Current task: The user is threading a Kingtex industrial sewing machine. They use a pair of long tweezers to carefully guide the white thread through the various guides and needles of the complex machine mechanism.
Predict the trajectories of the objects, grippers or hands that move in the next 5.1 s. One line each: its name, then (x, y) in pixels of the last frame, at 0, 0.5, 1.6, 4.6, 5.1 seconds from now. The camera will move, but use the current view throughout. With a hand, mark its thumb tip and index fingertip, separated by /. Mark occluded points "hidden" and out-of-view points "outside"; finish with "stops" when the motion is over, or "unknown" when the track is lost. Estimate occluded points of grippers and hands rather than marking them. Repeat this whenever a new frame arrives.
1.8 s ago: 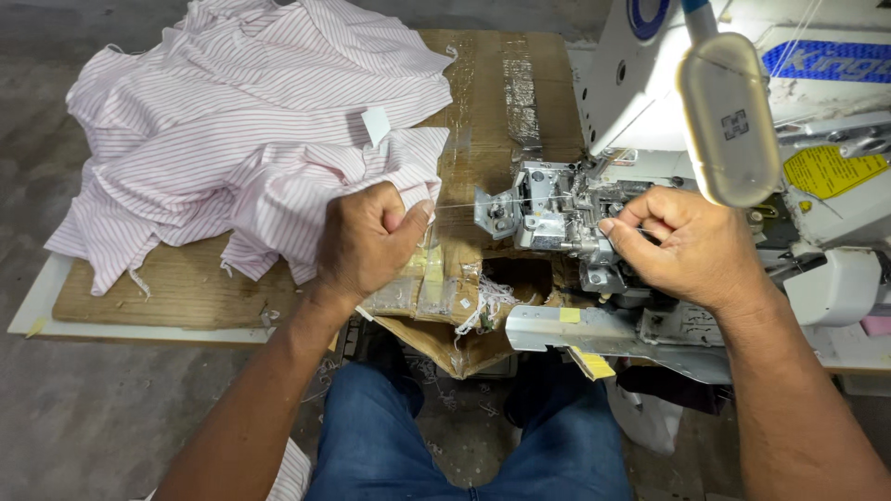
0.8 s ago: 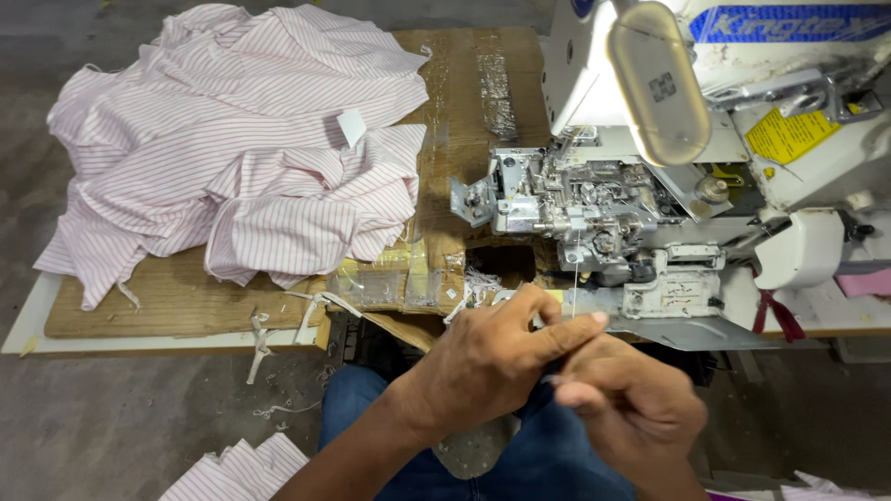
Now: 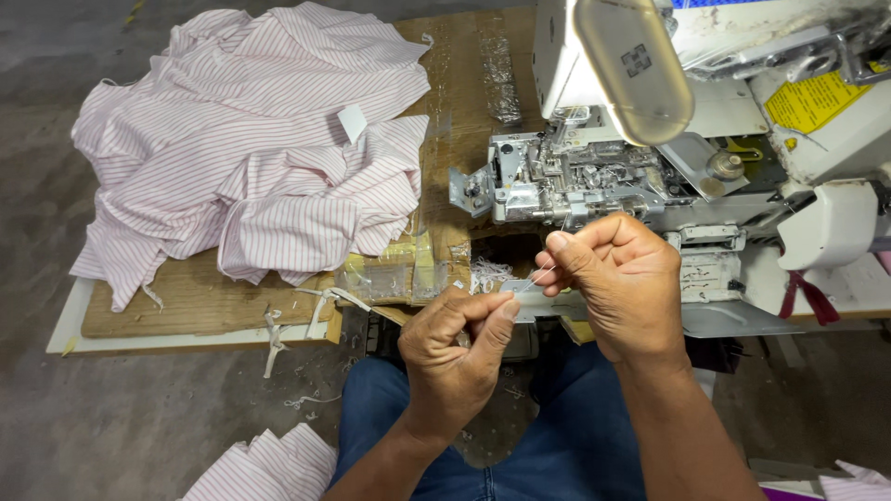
white sewing thread: (533, 281) (555, 274) (531, 237) (515, 206) (566, 253)
left hand: (513, 305)/(513, 301) (517, 278)/(512, 299) (509, 225)/(506, 255) (499, 239)/(492, 223) (559, 271)/(552, 285)
right hand: (556, 235)/(566, 253) (584, 248)/(597, 247) (720, 438)/(729, 428) unknown

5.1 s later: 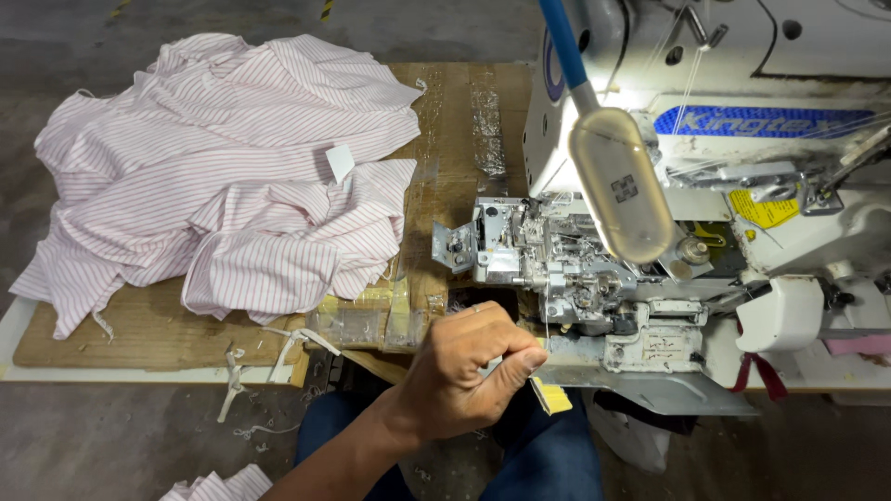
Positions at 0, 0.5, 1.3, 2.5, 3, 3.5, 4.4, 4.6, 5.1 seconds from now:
white sewing thread: (547, 331) (539, 306) (542, 318) (513, 317) (526, 322) (525, 325) (519, 325) (518, 321) (519, 317)
long metal tweezers: hidden hidden hidden (582, 382) (592, 400) (581, 399) (577, 394) (600, 388) (605, 381)
left hand: (540, 350)/(532, 362) (534, 331)/(545, 346) (556, 364)/(551, 392) (522, 353)/(542, 368) (536, 375)/(554, 364) (536, 388)/(550, 363) (534, 391)/(544, 360) (528, 392)/(536, 359) (557, 358)/(563, 370)

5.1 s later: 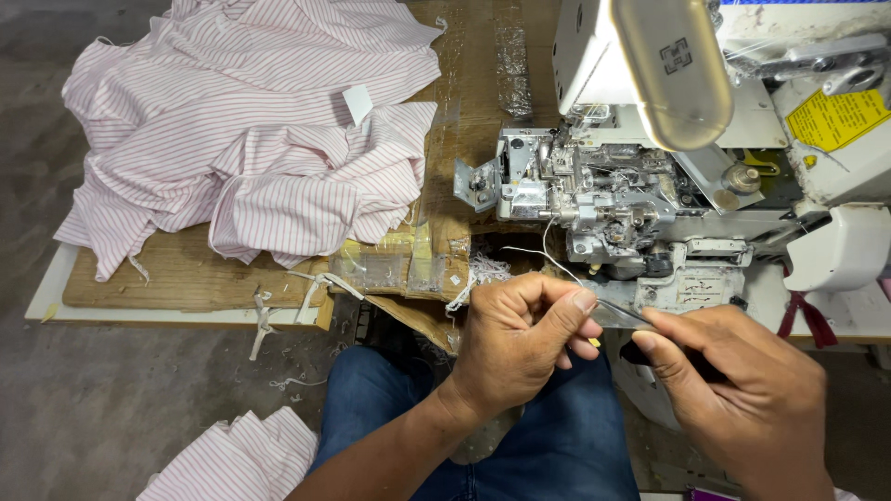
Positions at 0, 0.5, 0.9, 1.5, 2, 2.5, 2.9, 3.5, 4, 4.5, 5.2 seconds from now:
white sewing thread: (548, 255) (579, 230) (566, 211) (561, 209) (561, 211) (567, 205) (575, 194) (566, 180) (567, 178) (599, 181) (611, 201)
long metal tweezers: (640, 320) (686, 231) (632, 179) (647, 199) (643, 188) (643, 185) (643, 184) (614, 174) (619, 172) (657, 188) (681, 223)
left hand: (590, 295)/(595, 308) (608, 273)/(629, 285) (497, 327)/(511, 328) (433, 341)/(445, 345) (401, 391)/(411, 394) (395, 400)/(405, 402) (397, 402)/(408, 402) (401, 398)/(412, 395) (508, 183)/(499, 156) (432, 323)/(431, 313) (384, 396)/(384, 385)
right hand: (640, 338)/(653, 316) (722, 239)/(706, 230) (657, 180)/(655, 180) (652, 204)/(659, 188) (632, 188)/(659, 174) (638, 184)/(658, 181) (645, 187)/(664, 170) (588, 181)/(594, 171) (603, 182)/(619, 176) (670, 192)/(688, 189) (696, 233)/(713, 234)

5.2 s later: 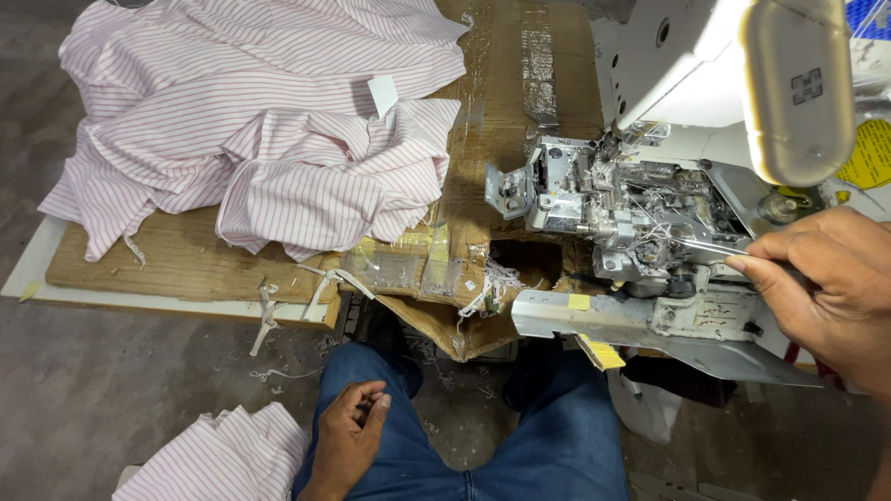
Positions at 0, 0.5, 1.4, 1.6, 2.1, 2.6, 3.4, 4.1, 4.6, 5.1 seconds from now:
white sewing thread: (646, 220) (657, 238) (649, 244) (650, 245) (654, 248) (644, 219) (603, 198) (589, 191) (595, 183) (548, 175)
long metal tweezers: (717, 249) (728, 260) (707, 262) (709, 262) (711, 265) (695, 213) (652, 193) (657, 190) stops
left hand: (385, 399)/(385, 388) (388, 399)/(388, 390) (388, 402)/(389, 393) (390, 402)/(390, 393) (391, 402)/(391, 392) (389, 401)/(388, 392) (389, 394)/(389, 382) (566, 195)/(573, 183) (569, 170)/(572, 178) (506, 159)/(516, 170)
right hand: (734, 261)/(749, 262) (725, 268)/(748, 258) (725, 266)/(740, 275) (726, 267)/(741, 279) (730, 271)/(744, 277) (712, 204)/(719, 219) (624, 196)/(631, 193) (626, 196)/(633, 195) (626, 193)/(633, 195) (667, 204)/(683, 192)

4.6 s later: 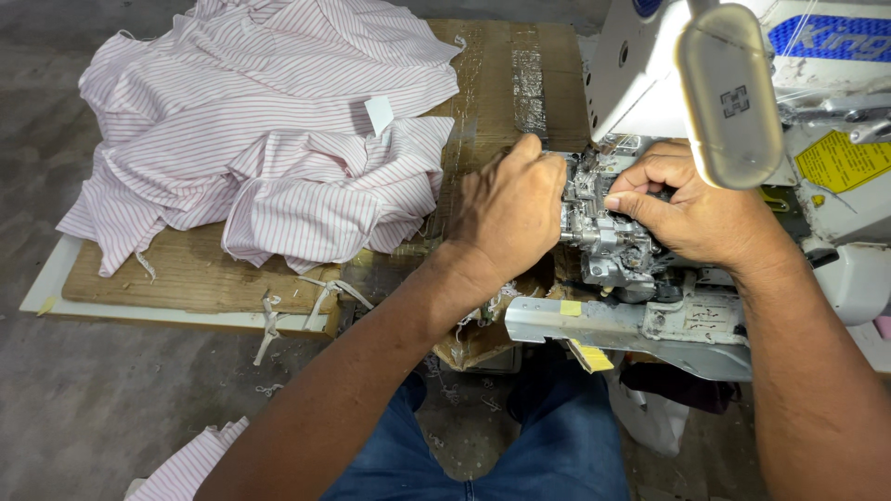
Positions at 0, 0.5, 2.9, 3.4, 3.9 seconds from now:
white sewing thread: (576, 189) (532, 183) (466, 213) (462, 214) (535, 194)
left hand: (551, 178)/(554, 185) (491, 169)/(501, 179) (277, 185)/(265, 185) (240, 168)/(233, 174) (518, 203)/(514, 200)
right hand: (606, 199)/(613, 200) (646, 208)/(662, 197) unknown

